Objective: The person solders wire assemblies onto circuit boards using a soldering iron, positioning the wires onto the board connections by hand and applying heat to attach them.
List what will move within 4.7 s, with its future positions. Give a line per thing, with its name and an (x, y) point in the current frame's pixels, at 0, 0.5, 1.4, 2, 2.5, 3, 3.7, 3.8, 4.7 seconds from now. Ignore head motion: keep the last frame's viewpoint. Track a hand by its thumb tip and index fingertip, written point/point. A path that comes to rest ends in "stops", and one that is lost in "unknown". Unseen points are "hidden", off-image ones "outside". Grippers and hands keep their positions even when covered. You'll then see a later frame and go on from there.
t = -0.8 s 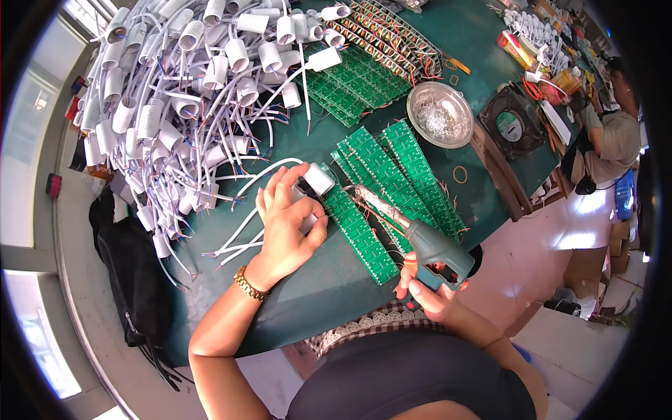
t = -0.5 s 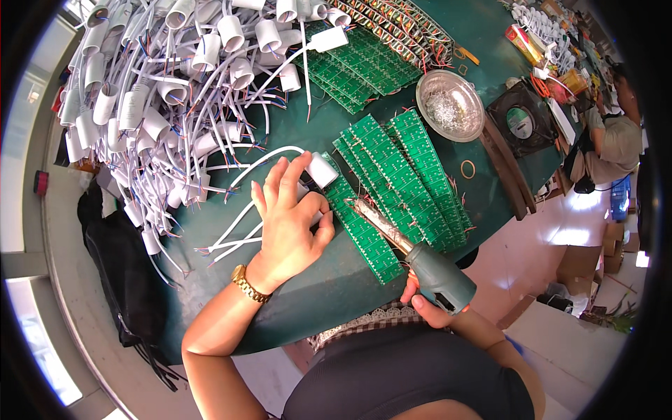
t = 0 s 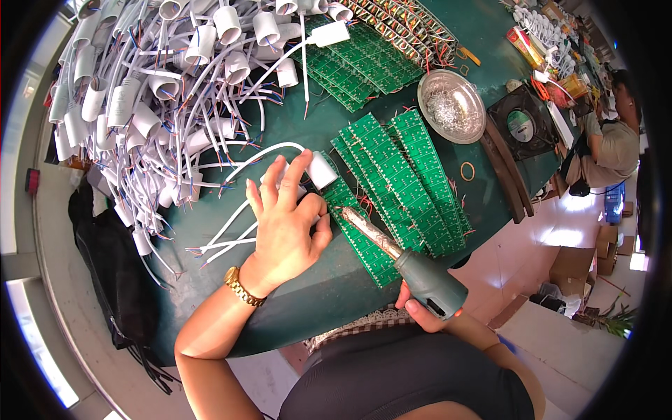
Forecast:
soldering iron with gray-green handle: (414, 269) (422, 265) (423, 264) (434, 251) (437, 246) (433, 246) (411, 253) (411, 253) (428, 249)
left hand: (315, 221)/(316, 216) (315, 218)/(315, 213) (315, 214)/(315, 209) (313, 214)/(313, 209) (312, 213)/(313, 207) (313, 215)/(312, 208) (306, 213)/(307, 211) stops
right hand: (404, 303)/(402, 289) (411, 302)/(405, 290) (408, 301)/(405, 290) (419, 291)/(415, 290) (422, 288)/(419, 287) (420, 290)/(415, 257) (412, 295)/(403, 274) (412, 295)/(403, 276) (418, 294)/(410, 261)

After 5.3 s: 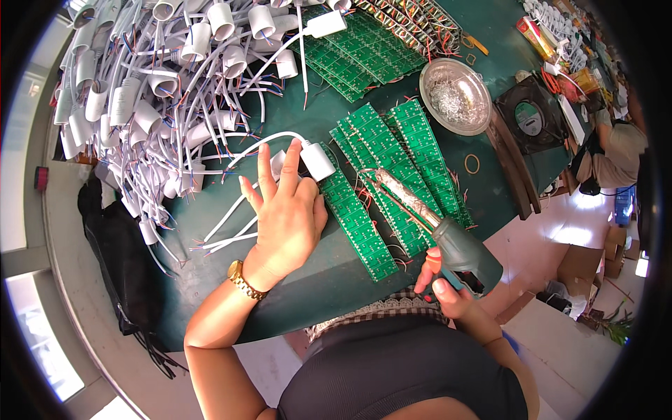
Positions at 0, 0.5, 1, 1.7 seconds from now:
soldering iron with gray-green handle: (447, 236) (452, 242) (473, 245) (457, 250)
left hand: (312, 200)/(304, 198) (311, 199)/(305, 198) (323, 60)/(312, 14) (307, 248)/(313, 232)
right hand: (431, 287)/(424, 251) (430, 284)/(427, 268) (449, 285)/(447, 255) (435, 289)/(434, 262)

